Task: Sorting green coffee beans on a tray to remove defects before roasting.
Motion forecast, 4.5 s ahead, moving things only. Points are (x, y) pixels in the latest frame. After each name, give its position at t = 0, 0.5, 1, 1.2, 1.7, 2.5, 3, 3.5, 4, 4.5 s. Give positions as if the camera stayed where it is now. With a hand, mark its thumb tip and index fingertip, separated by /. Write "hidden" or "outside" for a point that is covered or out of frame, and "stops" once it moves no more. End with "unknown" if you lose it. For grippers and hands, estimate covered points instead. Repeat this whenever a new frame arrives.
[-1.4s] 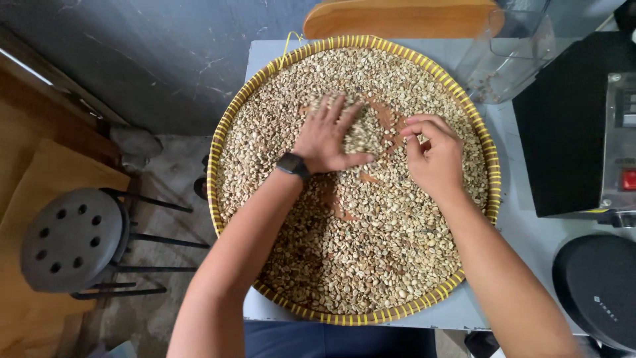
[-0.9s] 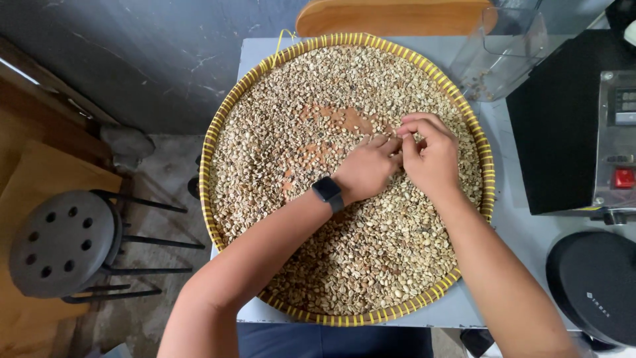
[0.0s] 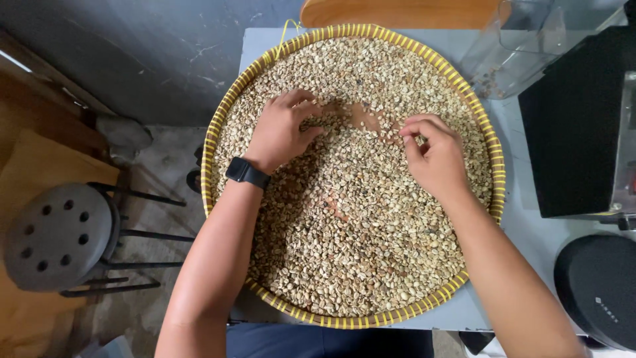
small handful of defective coffee beans: (420, 141) (418, 143) (419, 142) (418, 143) (417, 142) (419, 142) (417, 142) (399, 132) hidden hidden
left hand: (319, 134)/(319, 118) (317, 113)/(312, 93) (353, 145)/(333, 101) (392, 192)/(388, 138) (400, 210)/(408, 198) (356, 141)/(348, 138) (319, 131)/(319, 127) (320, 134)/(318, 131) (318, 121)/(315, 120) (316, 118)/(327, 114)
right hand: (408, 137)/(401, 137) (407, 139)/(399, 138) (405, 141)/(399, 138) (406, 138)/(400, 136) (407, 136)/(400, 136) (405, 139)/(400, 137) (404, 140)/(398, 138) (388, 132)/(380, 127) (371, 107)/(368, 106) (431, 63)/(422, 63)

